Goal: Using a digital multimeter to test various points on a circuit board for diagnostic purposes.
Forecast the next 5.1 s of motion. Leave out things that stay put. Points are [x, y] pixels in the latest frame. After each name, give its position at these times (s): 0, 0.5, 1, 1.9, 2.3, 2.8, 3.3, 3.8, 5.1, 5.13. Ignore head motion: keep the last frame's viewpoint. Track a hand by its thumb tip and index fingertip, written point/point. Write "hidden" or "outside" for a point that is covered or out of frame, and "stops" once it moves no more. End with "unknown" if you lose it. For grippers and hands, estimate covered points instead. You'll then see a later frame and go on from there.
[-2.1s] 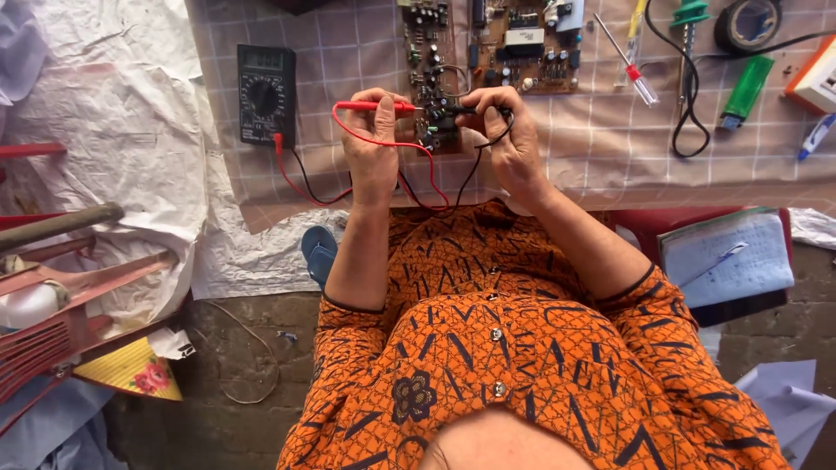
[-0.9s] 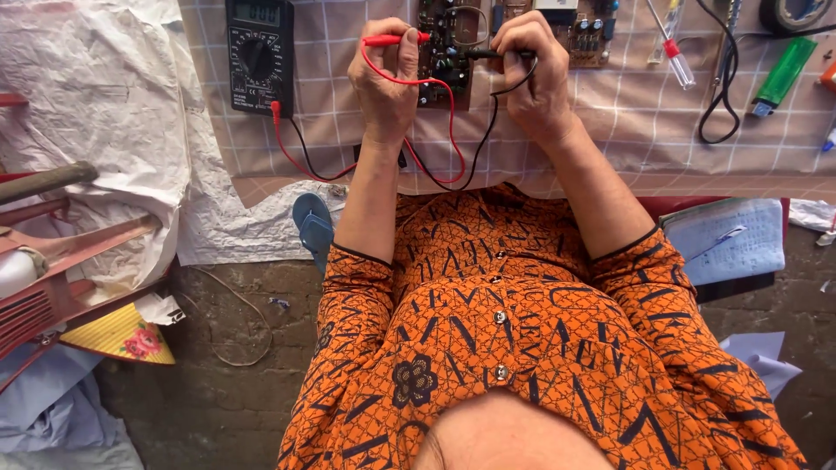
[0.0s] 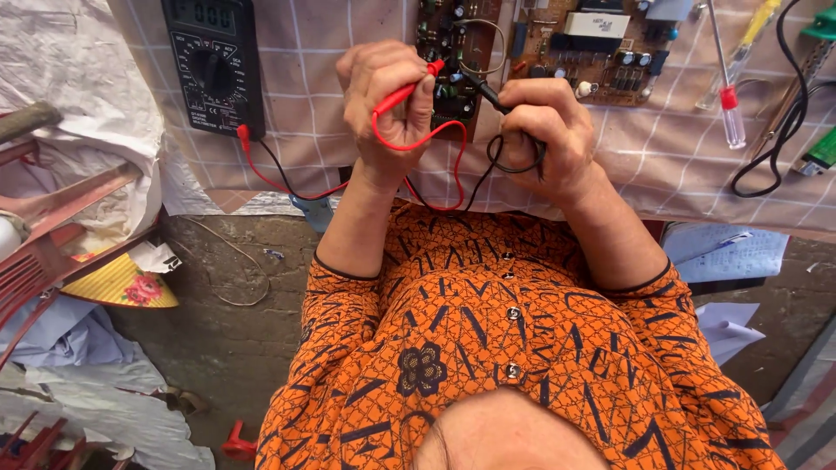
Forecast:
red multimeter probe: [409, 89] [398, 77] [407, 78] [393, 84] [396, 74] [392, 77] [387, 72] [387, 73] [395, 85] [396, 83]
black multimeter probe: [496, 101] [504, 93] [505, 93] [515, 100] stops
left hand: [424, 75]/[423, 75] [412, 61]/[411, 63] [426, 64]/[423, 66] [409, 65]/[407, 67] [413, 57]/[410, 60] [409, 60]/[407, 59] [403, 55]/[404, 58] [403, 56]/[405, 60] [409, 66]/[406, 70] [409, 66]/[406, 69]
right hand: [513, 128]/[506, 120] [521, 119]/[510, 111] [518, 119]/[508, 109] [533, 131]/[526, 122] [522, 127]/[513, 114] [533, 117]/[523, 117] [537, 113]/[525, 117] [533, 114]/[525, 114] [522, 117]/[517, 115] [522, 118]/[518, 115]

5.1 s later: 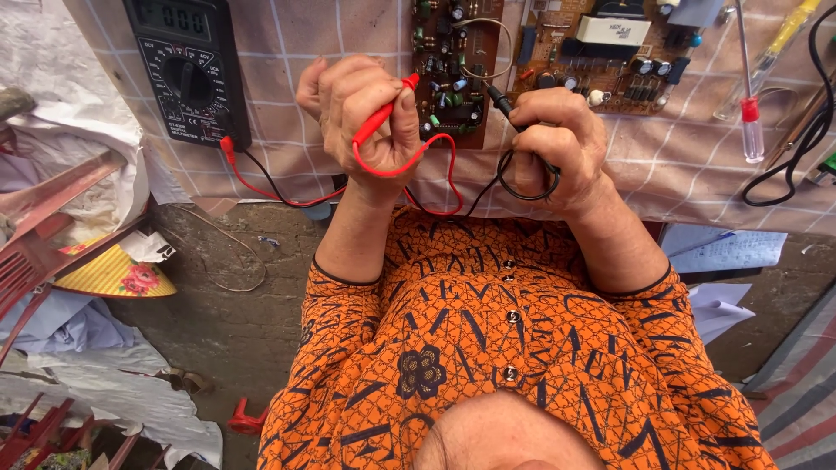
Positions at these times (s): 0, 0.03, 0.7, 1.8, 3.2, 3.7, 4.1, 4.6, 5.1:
red multimeter probe: [387, 110] [388, 108] [389, 109] [390, 123] [402, 117] [390, 130] [386, 141] stops
black multimeter probe: [515, 116] [515, 117] [520, 116] [529, 136] [517, 138] [522, 145] [529, 143] [524, 139] [521, 136]
left hand: [402, 90]/[399, 92] [402, 90]/[399, 91] [404, 88]/[401, 92] [411, 103]/[407, 106] [422, 100]/[416, 101] [421, 119]/[409, 112] [406, 134]/[395, 127] [403, 129]/[394, 129] [401, 125]/[392, 126]
right hand: [524, 144]/[519, 138] [524, 145]/[520, 138] [537, 149]/[528, 131] [549, 165]/[541, 145] [530, 163]/[521, 143] [540, 170]/[531, 149] [550, 160]/[545, 152] [552, 153]/[550, 153] [539, 144]/[538, 147]

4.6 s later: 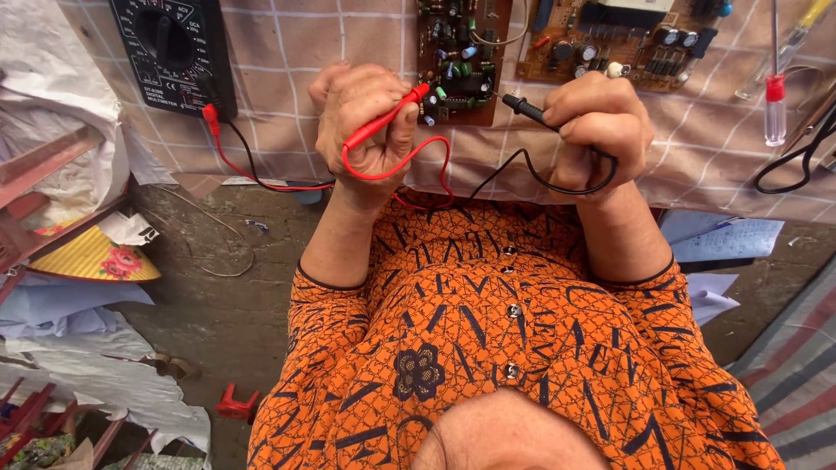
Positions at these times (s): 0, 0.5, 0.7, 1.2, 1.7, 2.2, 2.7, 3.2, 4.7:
right hand: [574, 134]/[568, 134] [559, 124]/[556, 128] [561, 130]/[558, 129] [556, 127]/[552, 118] [561, 121]/[558, 119] [555, 128]/[552, 115] [558, 124]/[554, 113] [549, 136]/[546, 127] [556, 148]/[550, 144]

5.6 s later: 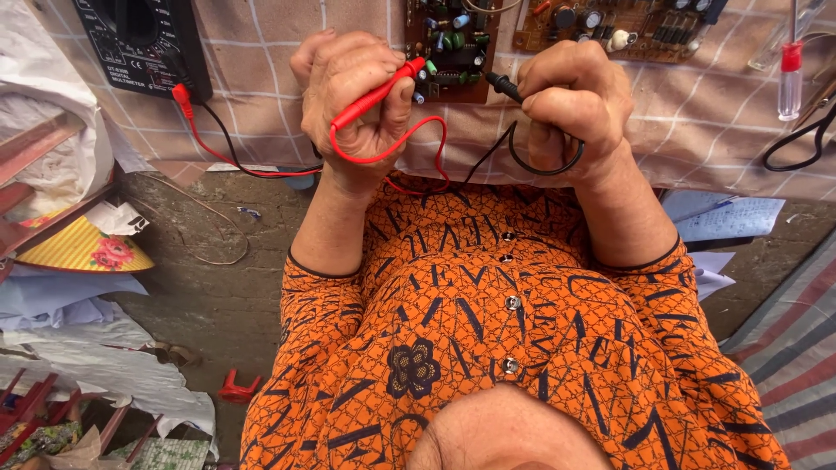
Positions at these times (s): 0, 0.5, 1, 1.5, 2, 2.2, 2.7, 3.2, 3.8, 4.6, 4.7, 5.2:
red multimeter probe: [380, 93] [379, 90] [377, 120] [382, 114] [371, 128] [389, 122] [369, 135] [386, 136] [384, 151] [463, 278] [474, 263] [484, 261]
black multimeter probe: [520, 98] [522, 99] [533, 104] [526, 107] [509, 112] [513, 112] [509, 119] [510, 124] [507, 172] [502, 237] [481, 185] [524, 169]
left hand: [402, 79]/[394, 75] [401, 80]/[390, 74] [399, 99]/[390, 108] [407, 100]/[398, 99] [397, 105]/[388, 112] [412, 104]/[401, 108] [390, 116]/[381, 124] [401, 114]/[392, 122] [407, 138]/[402, 141] [501, 283]/[507, 261] [508, 268]/[511, 253] [525, 263]/[523, 240]
right hand: [538, 114]/[531, 105] [538, 122]/[530, 105] [566, 123]/[554, 116] [543, 116]/[534, 106] [527, 134]/[513, 117] [529, 137]/[514, 119] [526, 136]/[514, 124] [531, 142]/[520, 131] [704, 194]/[656, 210] [497, 234]/[467, 202] [571, 210]/[532, 182] unknown

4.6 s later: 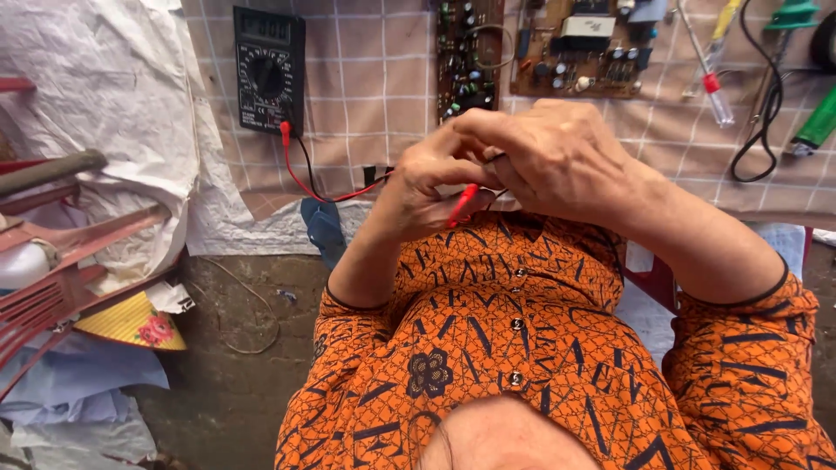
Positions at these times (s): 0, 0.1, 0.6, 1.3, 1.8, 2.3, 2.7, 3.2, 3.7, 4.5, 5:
red multimeter probe: [466, 198] [475, 193] [480, 176] [450, 232] [401, 215] [409, 99] [408, 93] [404, 77] stops
black multimeter probe: [491, 159] [474, 126] [499, 103] [485, 156] [561, 145] [514, 108] [523, 87] [510, 72] [505, 78] [517, 72] [512, 78]
left hand: [495, 200]/[497, 181] [501, 196]/[501, 181] [509, 175]/[508, 164] [482, 231]/[486, 221] [432, 219]/[429, 207] [424, 96]/[417, 89] [424, 87]/[416, 81] [416, 69]/[410, 68] [419, 68]/[412, 66] [422, 65]/[415, 66] [421, 69]/[416, 73]
right hand: [488, 160]/[465, 131] [533, 126]/[503, 103] unknown

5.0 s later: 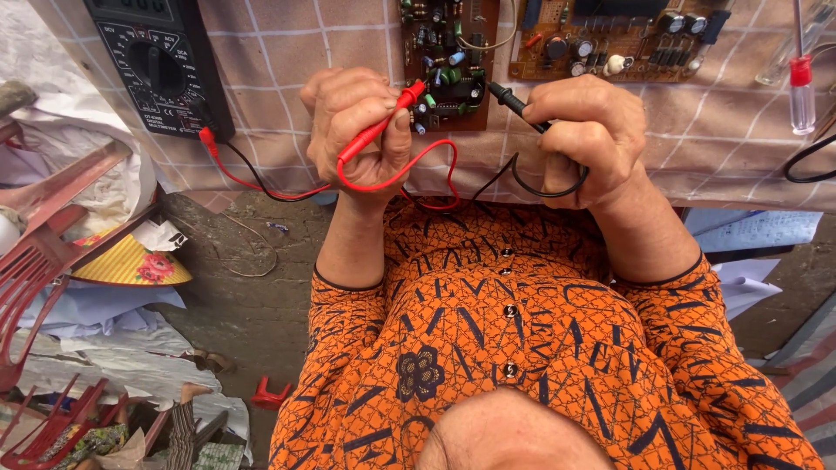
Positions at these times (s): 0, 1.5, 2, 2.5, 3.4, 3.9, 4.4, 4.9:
red multimeter probe: [384, 120] [373, 129] [374, 125] [373, 124] [388, 129] [385, 141] [391, 139] [396, 137]
black multimeter probe: [526, 112] [523, 115] [530, 121] [525, 119] [523, 120] [523, 132] stops
left hand: [398, 112]/[392, 109] [387, 114]/[381, 118] [391, 107]/[384, 111] [388, 105]/[382, 108] [403, 116]/[396, 117] [399, 123]/[391, 129] [406, 125]/[399, 127] [408, 124]/[401, 125]
right hand: [556, 146]/[545, 141] [550, 145]/[542, 141] [560, 154]/[550, 144] [551, 148]/[546, 137] [544, 144]/[541, 137] [544, 158]/[539, 148] [537, 147]/[534, 142] [538, 148]/[532, 141]

